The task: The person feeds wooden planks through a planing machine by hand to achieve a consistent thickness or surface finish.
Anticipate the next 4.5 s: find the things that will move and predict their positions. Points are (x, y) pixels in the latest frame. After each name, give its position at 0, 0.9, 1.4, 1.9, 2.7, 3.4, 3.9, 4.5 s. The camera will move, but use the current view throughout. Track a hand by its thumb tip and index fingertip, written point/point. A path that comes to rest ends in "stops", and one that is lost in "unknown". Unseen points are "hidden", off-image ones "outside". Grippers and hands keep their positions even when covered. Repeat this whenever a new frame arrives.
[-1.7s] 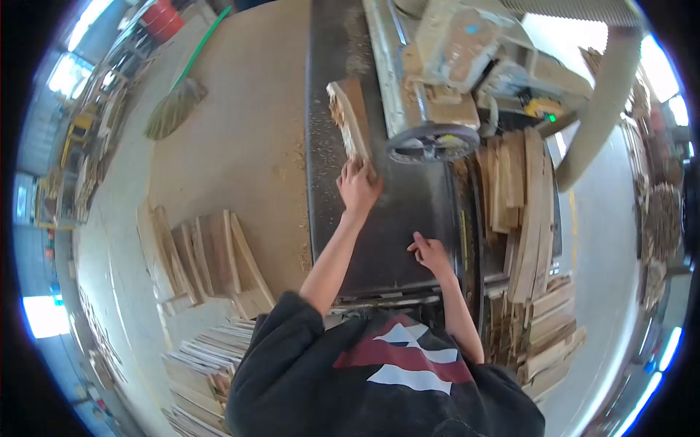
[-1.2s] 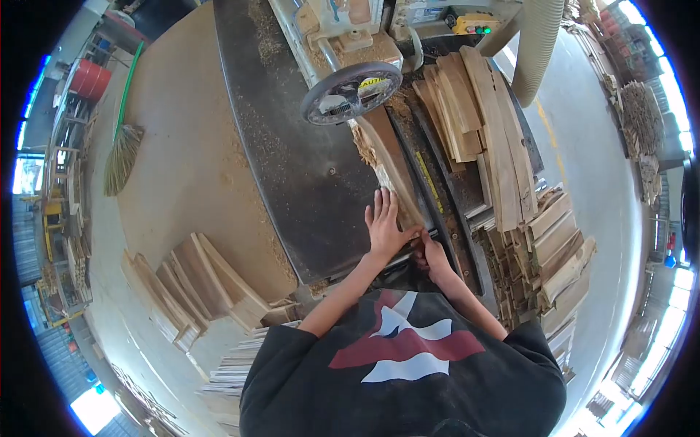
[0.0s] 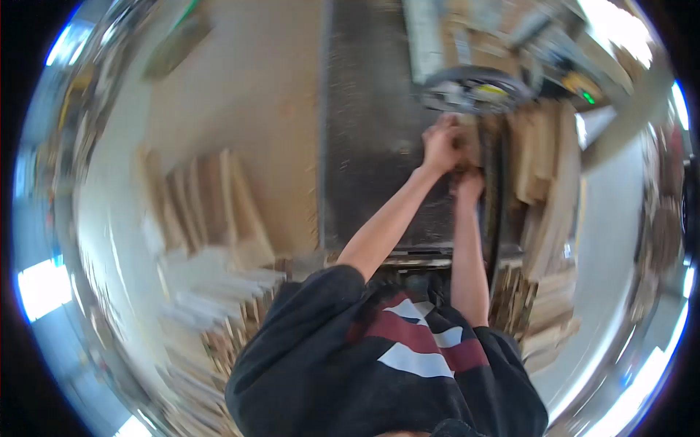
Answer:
dark brown plank with rough bark edge: (210, 200) (220, 198) (351, 194) (450, 171) (449, 115) hidden hidden hidden
long wide plank with pale edges: (249, 224) (249, 224) (249, 224) (249, 224) (249, 224) (234, 210) (300, 193) (440, 186)
left hand: (467, 148)/(465, 128) (244, 213)/(202, 202) (379, 224)/(337, 194) (433, 227)/(434, 200) (440, 131)/(426, 109) (274, 231)/(230, 221) (311, 229)/(295, 206) (433, 247)/(430, 205)
right hand: (465, 162)/(458, 167) (454, 153)/(444, 156) (441, 192)/(436, 196) (464, 218)/(448, 230) (467, 123)/(456, 134) (440, 184)/(441, 168) (401, 227)/(395, 225) (445, 254)/(435, 262)

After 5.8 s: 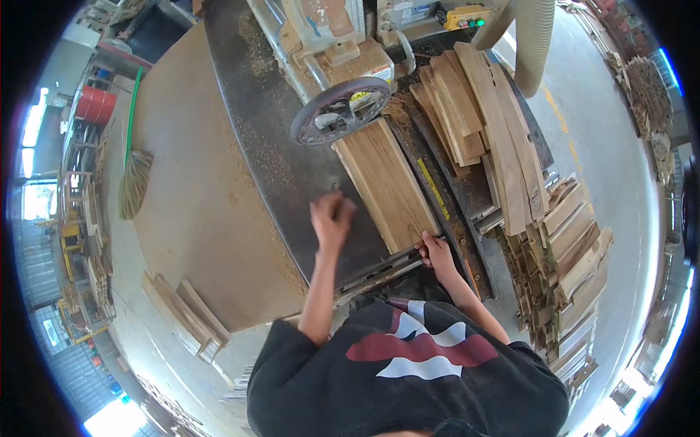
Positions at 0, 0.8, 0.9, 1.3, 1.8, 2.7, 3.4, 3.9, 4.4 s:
long wide plank with pale edges: (386, 186) (363, 141) (362, 136) (352, 118) hidden hidden hidden hidden hidden
tan rectangular plank: (166, 307) (166, 307) (166, 307) (166, 307) (166, 307) (171, 312) (316, 227) (390, 204) (393, 174)
left hand: (348, 205)/(338, 195) (366, 178)/(338, 149) (363, 170)/(338, 148) (345, 142)/(335, 156) (341, 208)/(332, 221) (188, 322)/(175, 330) (326, 276)/(326, 258) (397, 257)/(377, 234) (406, 212)/(376, 191)
right hand: (425, 231)/(418, 248) (391, 155)/(386, 172) (387, 146)/(381, 163) (364, 136)/(366, 140) (384, 196)/(387, 184) (376, 206)/(379, 192) (343, 293)/(350, 281) (411, 263)/(412, 270) (424, 226)/(416, 241)

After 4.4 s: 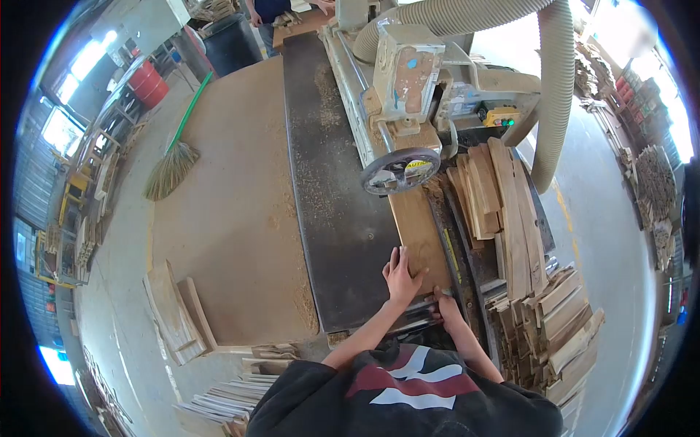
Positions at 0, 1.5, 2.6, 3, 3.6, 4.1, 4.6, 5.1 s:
tan rectangular plank: (420, 238) (408, 198) hidden hidden hidden hidden hidden hidden
wide yellowish plank with grey bark edge: (168, 305) (168, 305) (164, 309) (172, 306) (287, 274) (374, 259) (403, 232) (394, 203)
left hand: (427, 269)/(406, 247) (401, 237)/(392, 225) (178, 314)/(152, 319) (202, 320)/(176, 324) (323, 327)/(296, 314) (381, 321)/(367, 298) (401, 291)/(392, 267) (392, 251)/(378, 229)
right hand: (439, 286)/(429, 298) (417, 209)/(411, 222) (405, 255)/(407, 243) (399, 256)/(400, 247) (329, 291)/(335, 261) (412, 299)/(417, 300) (438, 269)/(429, 285) (426, 234)/(419, 246)

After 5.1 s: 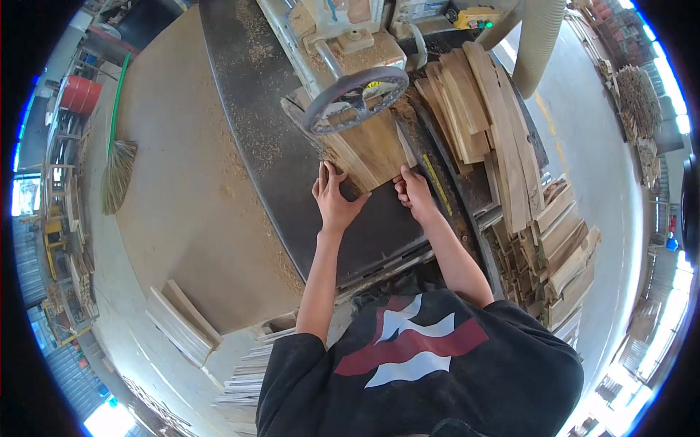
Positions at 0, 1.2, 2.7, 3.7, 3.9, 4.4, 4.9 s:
dark brown plank with rough bark edge: hidden (212, 38) (212, 38) (387, 162) (380, 149) (375, 138) (374, 128)
wide yellowish plank with grey bark edge: (355, 140) (282, 78) (282, 78) hidden hidden hidden hidden
left hand: (365, 193)/(343, 171) (223, 58)/(197, 55) (340, 135)/(332, 138) (401, 223)/(382, 186) (393, 200)/(375, 167) (383, 180)/(369, 150) (375, 161)/(365, 151)
right hand: (403, 165)/(396, 181) (374, 159)/(379, 152) (372, 150)/(378, 134) (424, 208)/(416, 217) (409, 189)/(401, 199) (406, 159)/(399, 178) (396, 138)/(389, 158)

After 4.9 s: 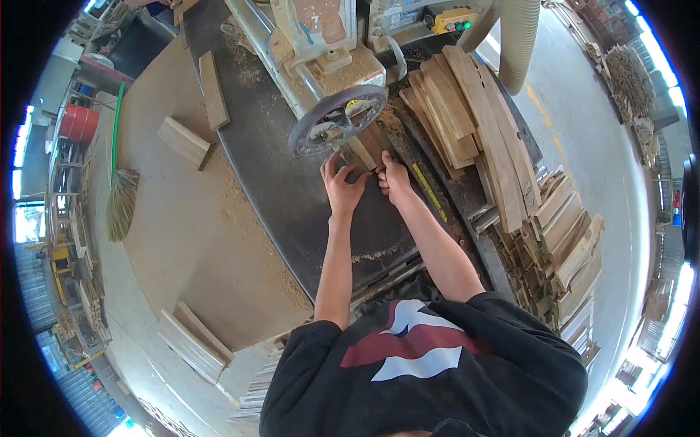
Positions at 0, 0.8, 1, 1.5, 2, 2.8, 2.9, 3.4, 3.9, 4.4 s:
narrow brown wooden slat: (212, 91) (212, 91) (211, 88) (332, 205) (394, 184) (388, 163) (385, 159) (373, 138) hidden hidden
left hand: (366, 175)/(355, 167) (233, 118)/(215, 120) (231, 112)/(224, 112) (377, 258)/(369, 241) (419, 247)/(421, 230) (406, 213)/(406, 193) (402, 204)/(401, 185) (377, 169)/(362, 148) (335, 252)/(317, 235) (197, 153)/(175, 159)
right hand: (384, 151)/(379, 170) (375, 189)/(382, 164) (376, 188)/(382, 164) (374, 219)/(388, 220) (429, 228)/(425, 250) (414, 198)/(411, 217) (408, 191)/(407, 209) (383, 150)/(379, 168) (353, 153)/(352, 144) (361, 181)/(364, 162)

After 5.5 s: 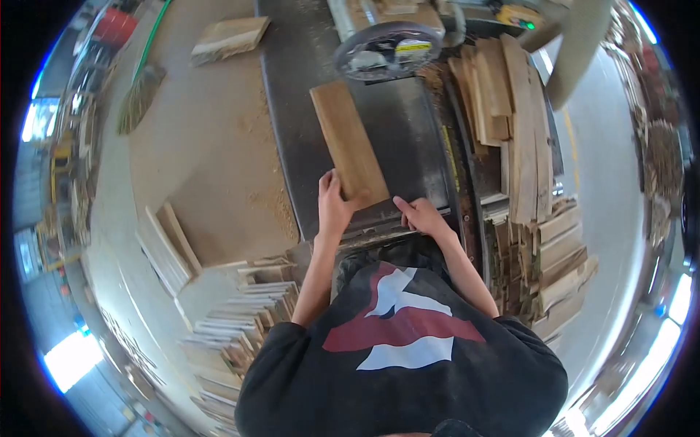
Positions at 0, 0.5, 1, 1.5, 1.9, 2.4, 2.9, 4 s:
wide yellowish plank with grey bark edge: (231, 38) (231, 38) (231, 38) (231, 38) (234, 41) (314, 142) (396, 148) (395, 95)
smooth brown plank: (349, 144) (412, 124) (405, 101) (407, 101) (393, 96) hidden hidden hidden
left hand: (364, 195)/(339, 170) (420, 183)/(403, 143) (402, 129)/(387, 92) (300, 61)/(282, 50) (274, 36)/(256, 32) (340, 198)/(318, 165) (403, 216)/(375, 167) (393, 132)/(358, 92)
right hand: (397, 195)/(407, 219) (434, 178)/(421, 191) (418, 119)/(408, 131) (416, 112)/(407, 123) (405, 86)/(397, 96) (379, 126)/(384, 128) (421, 207)/(412, 227) (417, 114)/(408, 128)

